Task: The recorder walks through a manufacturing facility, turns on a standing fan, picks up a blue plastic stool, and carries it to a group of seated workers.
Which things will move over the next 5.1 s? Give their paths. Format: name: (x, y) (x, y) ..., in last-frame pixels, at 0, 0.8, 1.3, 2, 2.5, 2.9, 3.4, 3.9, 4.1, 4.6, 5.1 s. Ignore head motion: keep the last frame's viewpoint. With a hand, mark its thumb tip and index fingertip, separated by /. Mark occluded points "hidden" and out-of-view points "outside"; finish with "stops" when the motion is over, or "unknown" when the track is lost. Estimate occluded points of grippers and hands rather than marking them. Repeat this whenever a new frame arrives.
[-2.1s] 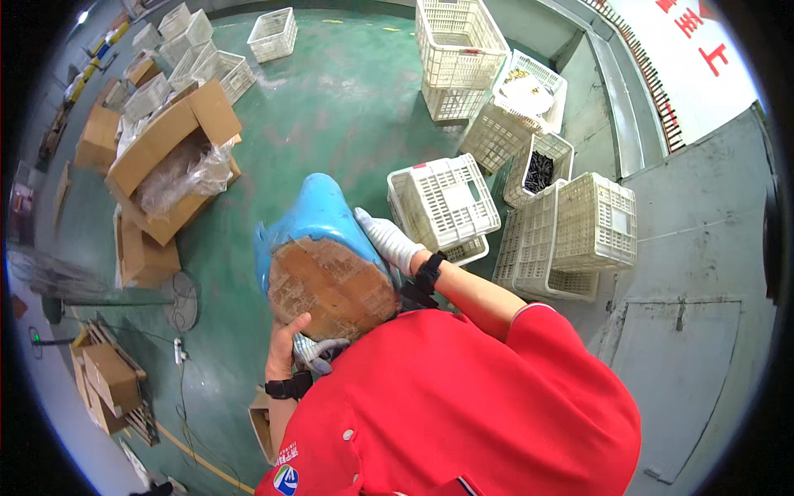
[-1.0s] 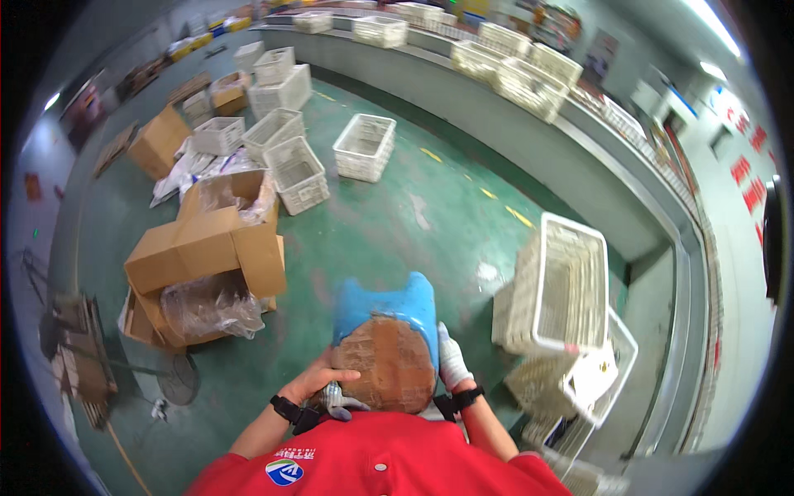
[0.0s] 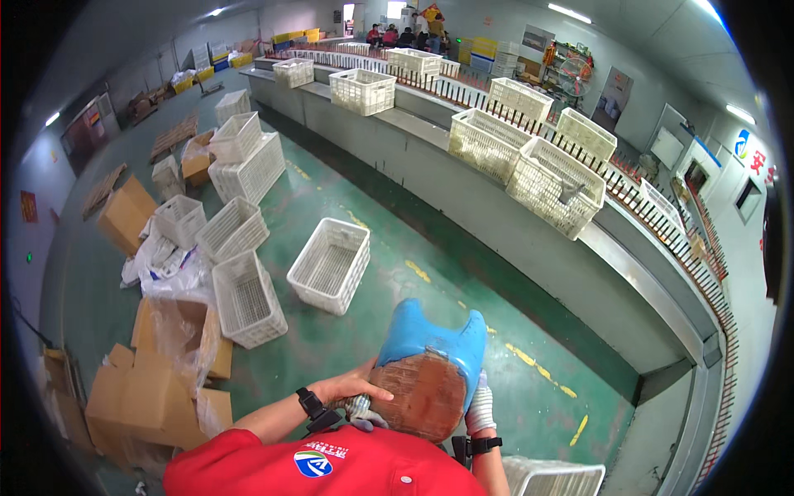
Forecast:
blue plastic stool with cardboard-taped seat: (426, 372) (455, 183) (421, 125) (365, 99) (313, 93) (289, 80) (277, 77) (264, 70) (258, 70) (242, 70) (221, 72)
loose striped work glove: (357, 410) (420, 198) (409, 142) (362, 113) (322, 102) (300, 89) (278, 81) (266, 71) (260, 71) (238, 74) (222, 72)
left hand: (392, 400)/(393, 346) (437, 183)/(433, 177) (419, 129)/(404, 131) (365, 102)/(351, 106) (321, 92)/(305, 102) (297, 84)/(284, 92) (279, 77)/(272, 84) (266, 69)/(262, 73) (261, 69)/(257, 73) (240, 71)/(237, 75) (222, 71)/(220, 74)
right hand: (486, 371)/(461, 374) (492, 180)/(479, 192) (442, 115)/(435, 126) (376, 88)/(371, 96) (318, 84)/(314, 92) (283, 76)/(282, 82) (285, 68)/(287, 74) (270, 64)/(272, 68) (264, 64)/(266, 68) (249, 64)/(249, 69) (226, 68)/(228, 71)

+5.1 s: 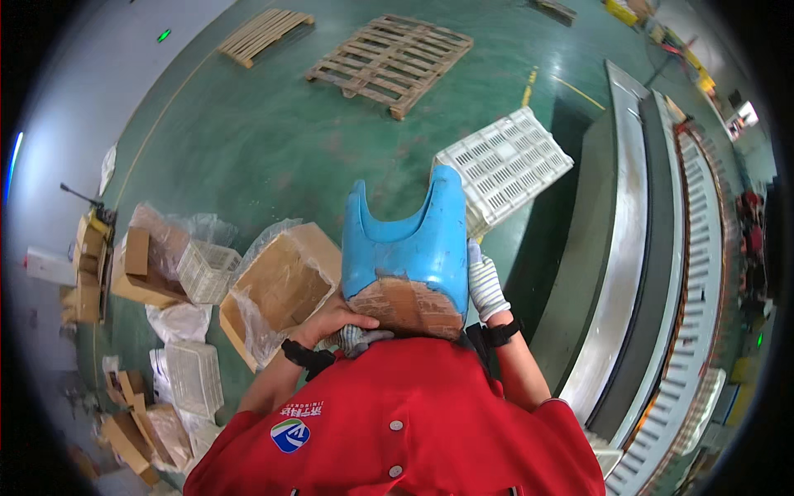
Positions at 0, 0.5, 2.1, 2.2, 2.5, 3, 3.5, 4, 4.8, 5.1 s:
blue plastic stool with cardboard-taped seat: (404, 267) (414, 125) (540, 4) (542, 3) (558, 5) (582, 4) (598, 6) (616, 15) (646, 35) (657, 44)
loose striped work glove: (359, 339) (372, 175) outside outside outside outside outside (602, 4) (636, 26) (647, 33)
left hand: (375, 324)/(381, 290) (384, 159)/(381, 142) outside/(528, 2) outside/(532, 1) outside/(547, 2) outside/(571, 2) outside/(592, 4) (608, 7)/(610, 12) (640, 28)/(642, 32) (652, 36)/(654, 41)
right hand: (469, 240)/(454, 266) (462, 105)/(456, 117) (562, 12)/(553, 17) (565, 11)/(556, 17) (578, 14)/(568, 19) (596, 10)/(590, 14) (612, 15)/(607, 19) (627, 23)/(622, 26) (656, 43)/(652, 44) (665, 51)/(663, 52)

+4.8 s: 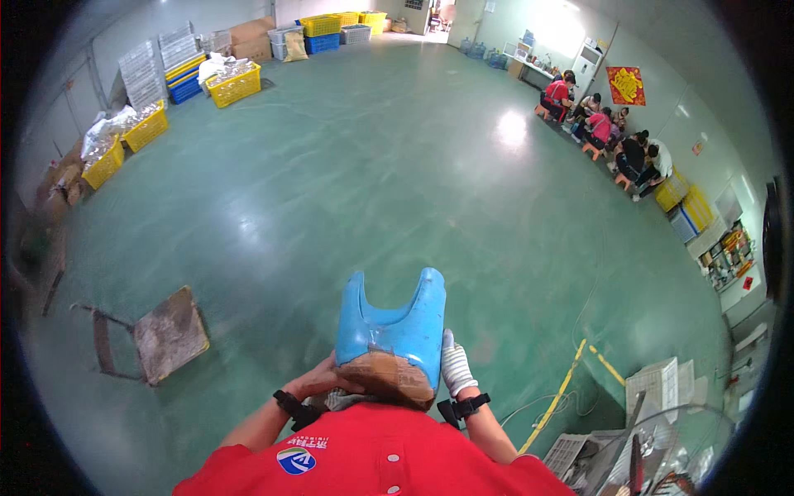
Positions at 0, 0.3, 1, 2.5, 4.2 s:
blue plastic stool with cardboard-taped seat: (390, 347) (421, 269) (474, 153) (498, 90) (514, 61)
plain blue plastic stool: hidden hidden hidden (489, 87) (494, 64)
loose striped work glove: (344, 399) (369, 303) (442, 161) (485, 87) (491, 63)
left hand: (362, 392)/(363, 350) (394, 290)/(395, 265) (459, 152)/(453, 154) (490, 84)/(488, 89) (493, 57)/(492, 67)
right hand: (446, 330)/(432, 348) (471, 271)/(456, 274) (499, 145)/(494, 160) (511, 92)/(506, 99) (524, 62)/(521, 64)

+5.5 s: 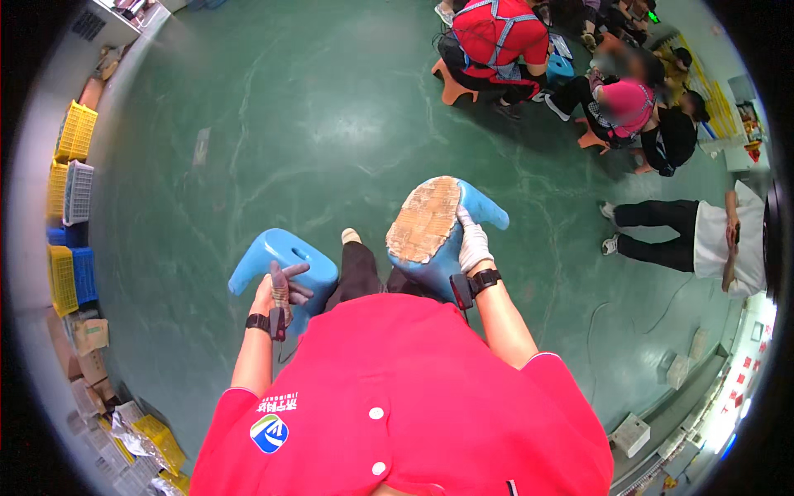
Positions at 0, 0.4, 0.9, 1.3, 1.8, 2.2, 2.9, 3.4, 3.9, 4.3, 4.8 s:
blue plastic stool with cardboard-taped seat: (437, 233) (431, 214) (432, 220) (433, 223) (445, 250) (448, 255) (449, 279) (463, 319) (451, 382) (462, 401) (555, 400)
plain blue plastic stool: (285, 270) (276, 222) (275, 215) (269, 208) (278, 208) (285, 216) (296, 205) (329, 178) (436, 202) (471, 216) (519, 256)
loose striped work glove: (285, 288) (281, 247) (282, 242) (278, 231) (283, 234) (287, 242) (296, 225) (322, 198) hidden hidden hidden
left hand: (269, 258)/(305, 268) (273, 212)/(304, 234) (282, 213)/(305, 233) (278, 204)/(300, 225) (284, 204)/(308, 232) (294, 217)/(313, 240) (306, 202)/(318, 225) (341, 188)/(325, 173) (423, 220)/(426, 187) (466, 229)/(469, 209) (511, 280)/(495, 259)
right hand: (463, 204)/(459, 211) (456, 195)/(455, 200) (455, 200)/(459, 215) (459, 206)/(456, 213) (472, 239)/(468, 243) (476, 245)/(472, 249) (468, 280)/(466, 284) (468, 328)/(473, 324) (465, 396)/(459, 387) (458, 407)/(463, 412) (562, 413)/(558, 403)

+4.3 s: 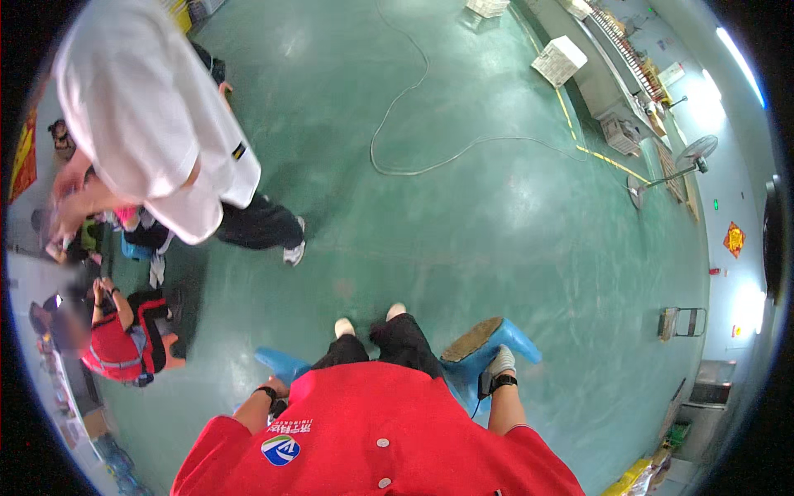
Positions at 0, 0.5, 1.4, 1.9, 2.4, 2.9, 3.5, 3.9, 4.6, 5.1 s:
blue plastic stool with cardboard-taped seat: (481, 353) (495, 225) (455, 70) (388, 0) outside outside outside (217, 5) (204, 26) (204, 26)
plain blue plastic stool: (284, 365) (313, 326) (320, 139) (305, 69) (269, 37) (237, 10) (213, 21) (207, 41) (211, 50) (211, 50)
loose striped work glove: hidden hidden hidden hidden hidden (248, 4) (219, 13) (213, 30) (237, 32) (219, 4)
left hand: (296, 374)/(278, 362) (337, 339)/(319, 350) (330, 126)/(305, 146) (318, 51)/(306, 69) (277, 24)/(265, 36) (241, 1)/(230, 11) (207, 13)/(213, 21) (201, 35)/(208, 39) (229, 41)/(233, 40) (210, 11)/(213, 12)
right hand: (486, 361)/(495, 349) (513, 211)/(500, 217) (465, 68)/(464, 69) outside/(392, 2) outside outside outside (217, 3)/(219, 5) (226, 17)/(227, 18) (206, 11)/(208, 13)

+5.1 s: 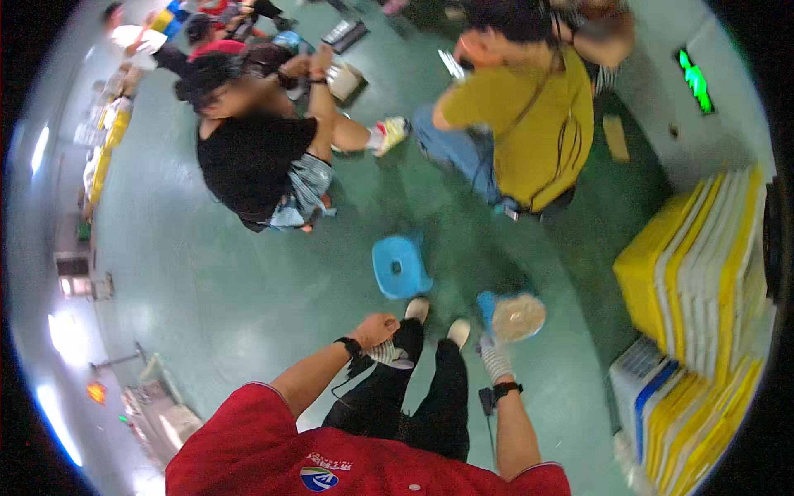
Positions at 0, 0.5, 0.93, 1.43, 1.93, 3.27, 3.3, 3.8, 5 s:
loose striped work glove: (390, 353) (335, 381) (243, 382) (181, 346) (133, 272) (113, 150) (114, 149) (119, 110) (145, 40)
left hand: (398, 325)/(394, 328) (333, 354)/(344, 354) (219, 374)/(230, 364) (171, 354)/(178, 347) (126, 289)/(127, 282) (111, 151)/(113, 150) (112, 148)/(114, 148) (118, 108)/(120, 107) (145, 40)/(146, 39)
right hand: (481, 337)/(485, 339) (344, 386)/(348, 366) (240, 365)/(246, 365) (180, 324)/(182, 322) (137, 254)/(137, 255) (120, 132)/(124, 132) (116, 133)/(120, 133) (118, 109)/(121, 111) (144, 39)/(146, 41)

